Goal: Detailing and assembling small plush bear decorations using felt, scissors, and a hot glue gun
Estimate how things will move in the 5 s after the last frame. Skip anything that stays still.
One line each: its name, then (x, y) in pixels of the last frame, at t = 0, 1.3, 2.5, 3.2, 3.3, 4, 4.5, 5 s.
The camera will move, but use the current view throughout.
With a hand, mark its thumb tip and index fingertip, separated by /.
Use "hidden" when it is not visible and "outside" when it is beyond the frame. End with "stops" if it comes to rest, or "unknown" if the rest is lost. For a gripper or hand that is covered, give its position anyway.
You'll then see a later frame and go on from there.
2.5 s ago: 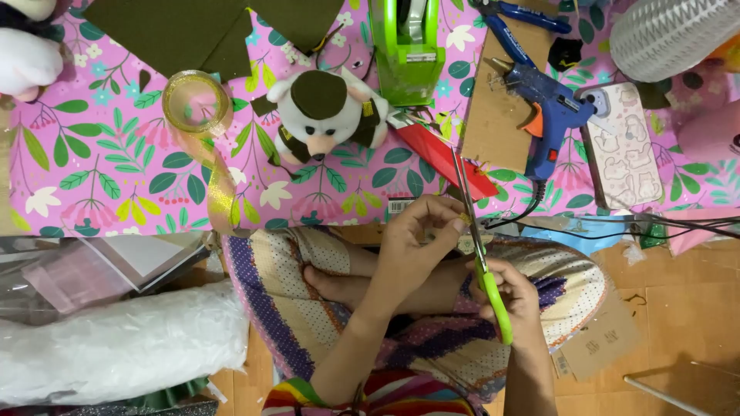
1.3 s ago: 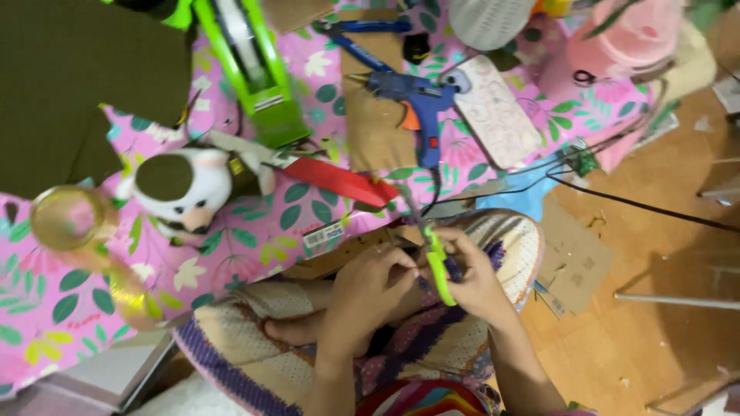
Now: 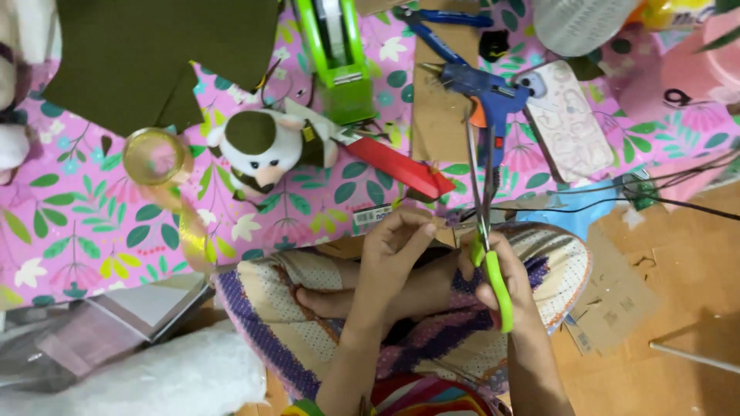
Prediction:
green-handled scissors: (484, 237) (450, 241) (452, 241) stops
left hand: (436, 228)/(436, 226) (416, 217)/(418, 216) (418, 214)/(420, 215) (415, 211)/(420, 212) (416, 211)/(420, 212) (416, 213)/(418, 214) (414, 222)/(416, 223) (414, 222)/(416, 222)
right hand: (482, 292)/(465, 238) (456, 287)/(446, 253) (459, 290)/(446, 253) (458, 287)/(449, 252) (455, 285)/(448, 252) (455, 287)/(447, 253) (471, 293)/(457, 253) (465, 291)/(457, 250)

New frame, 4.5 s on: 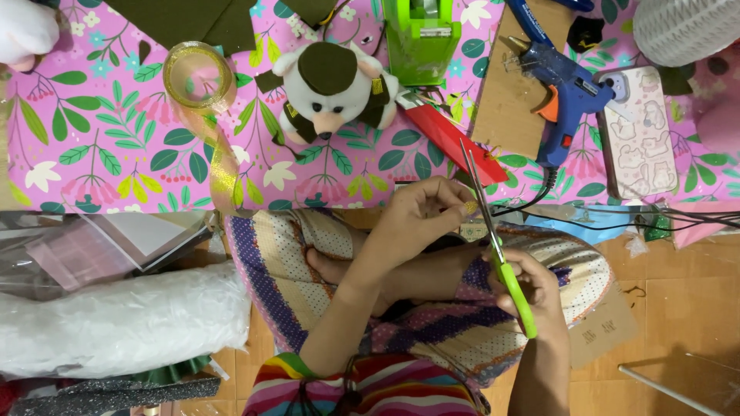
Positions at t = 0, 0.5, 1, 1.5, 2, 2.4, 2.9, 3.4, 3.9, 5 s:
green-handled scissors: (496, 244) (492, 241) (490, 239) (490, 242) (491, 243) (490, 241) (489, 241) (506, 241) (521, 195) (564, 187)
small gold ribbon piece: (475, 206) (469, 204) (469, 204) (471, 205) (472, 205) (473, 205) (473, 207) (478, 206) (478, 238) (480, 230)
left hand: (463, 214)/(464, 215) (462, 213)/(465, 215) (461, 214)/(463, 214) (464, 213)/(466, 215) (466, 214)/(456, 213) (465, 212)/(458, 213) (466, 216)/(457, 215) (467, 213)/(459, 215) (475, 239)/(457, 244) (478, 231)/(476, 219)
right hand: (497, 298)/(488, 255) (490, 295)/(489, 252) (488, 293)/(489, 253) (489, 295)/(485, 256) (488, 302)/(486, 256) (487, 300)/(484, 254) (484, 298)/(483, 254) (503, 297)/(500, 251) (484, 241)/(505, 205) (492, 216)/(526, 197)

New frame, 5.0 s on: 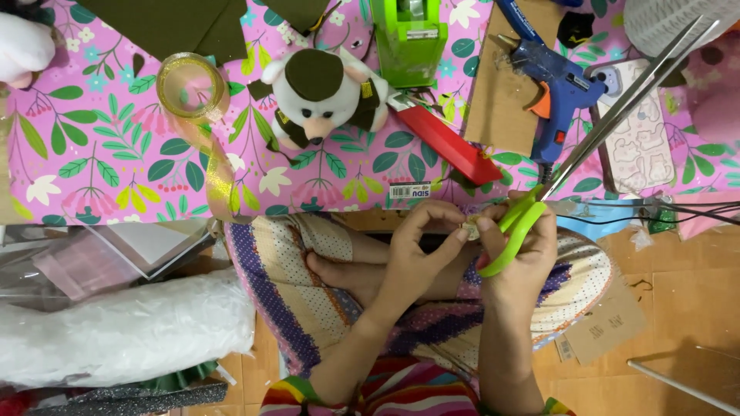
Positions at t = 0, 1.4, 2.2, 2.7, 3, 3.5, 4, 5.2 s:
green-handled scissors: (553, 185) (472, 237) (474, 234) (470, 233) (468, 234) (466, 235) (460, 235) (557, 193)
small gold ribbon piece: (471, 230) (465, 206) (466, 206) (458, 202) (455, 202) (450, 201) (443, 202) (475, 226)
left hand: (468, 232)/(465, 219) (461, 209)/(462, 209) (459, 210)/(459, 207) (457, 207)/(455, 203) (453, 205)/(451, 201) (445, 201)/(447, 202) (433, 197)/(438, 199) (466, 228)/(468, 224)
right hand: (482, 216)/(516, 196) (456, 292)/(450, 243) (460, 293)/(455, 242) (454, 288)/(455, 243) (451, 286)/(455, 244) (449, 283)/(457, 244) (446, 286)/(453, 245) (488, 233)/(516, 204)

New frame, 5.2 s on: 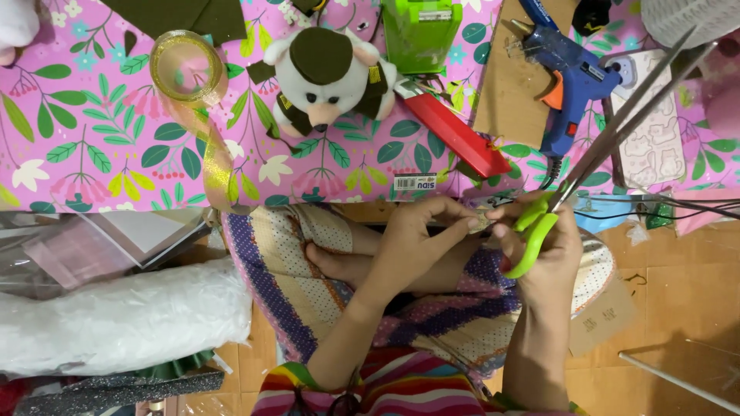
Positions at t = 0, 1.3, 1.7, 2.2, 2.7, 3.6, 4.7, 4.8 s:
green-handled scissors: (567, 187) (590, 184) (509, 234) (492, 237) (492, 237) (491, 239) (507, 253) (507, 253)
small gold ribbon piece: (481, 220) (492, 215) (488, 198) (486, 203) (484, 208) (482, 213) (484, 227) (483, 225)
left hand: (472, 222)/(474, 218) (494, 212)/(492, 209) (478, 208)/(478, 207) (478, 214)/(472, 215) (480, 220)/(470, 220) (476, 223)/(468, 222) (474, 231)/(472, 229) (472, 231)/(470, 228)
right hand: (493, 227)/(524, 198) (499, 209)/(540, 185) (497, 295)/(471, 233) (486, 298)/(471, 239) (487, 300)/(472, 240) (483, 303)/(475, 248) (513, 316)/(497, 265) (510, 317)/(499, 262)

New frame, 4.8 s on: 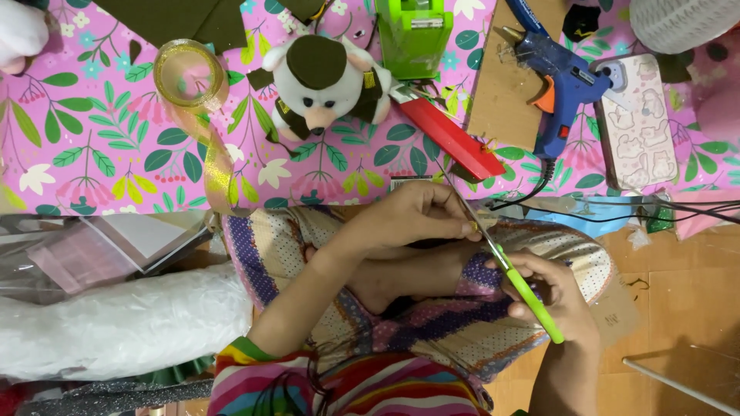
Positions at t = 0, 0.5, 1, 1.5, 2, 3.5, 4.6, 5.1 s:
green-handled scissors: (499, 254) (501, 256) (500, 252) (502, 249) (502, 248) (518, 191) (496, 233) (499, 239)
left hand: (463, 232)/(461, 229) (459, 232)/(462, 232) (461, 228)/(462, 227) (461, 228)/(462, 227) (459, 227)/(459, 226) (469, 244)/(467, 228) (467, 216)/(466, 212) (468, 220)/(467, 219)
right hand: (503, 318)/(493, 263) (512, 322)/(495, 268) (509, 316)/(499, 265) (511, 313)/(498, 265) (509, 313)/(502, 263) (475, 235)/(497, 198) (520, 299)/(478, 245) (517, 306)/(492, 256)

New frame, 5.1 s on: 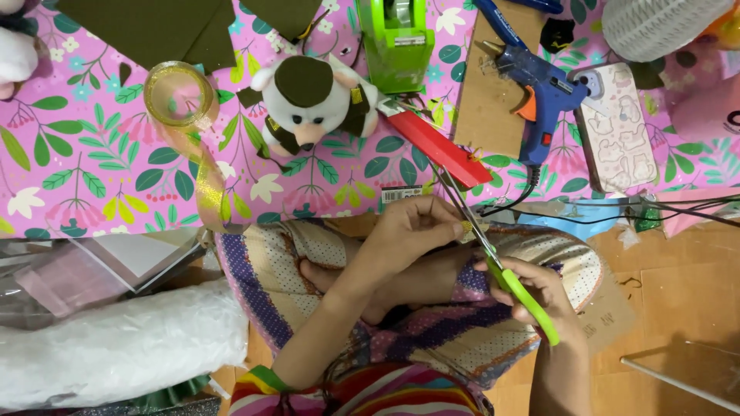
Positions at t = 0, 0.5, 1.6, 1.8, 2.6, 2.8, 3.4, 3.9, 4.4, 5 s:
green-handled scissors: (488, 248) (486, 250) (484, 255) (485, 255) (480, 253) (482, 243) (482, 101) (468, 99) (414, 41) hidden
small gold ribbon piece: (466, 226) (464, 225) (458, 232) (457, 232) (454, 232) (450, 226) (346, 187) hidden hidden (291, 12)
left hand: (456, 232)/(455, 232) (452, 231)/(450, 231) (447, 239)/(448, 232) (446, 240)/(448, 233) (445, 234)/(441, 234) (440, 228)/(436, 231) (341, 196)/(343, 190) (301, 140)/(292, 133) (296, 81)/(289, 77) (281, 21)/(278, 20)
right hand: (509, 314)/(483, 266) (506, 314)/(485, 267) (510, 314)/(481, 273) (511, 315)/(482, 274) (493, 310)/(479, 270) (497, 304)/(482, 267) (489, 149)/(512, 119) (477, 166)/(483, 139) (363, 120)/(340, 64) (323, 31)/outside

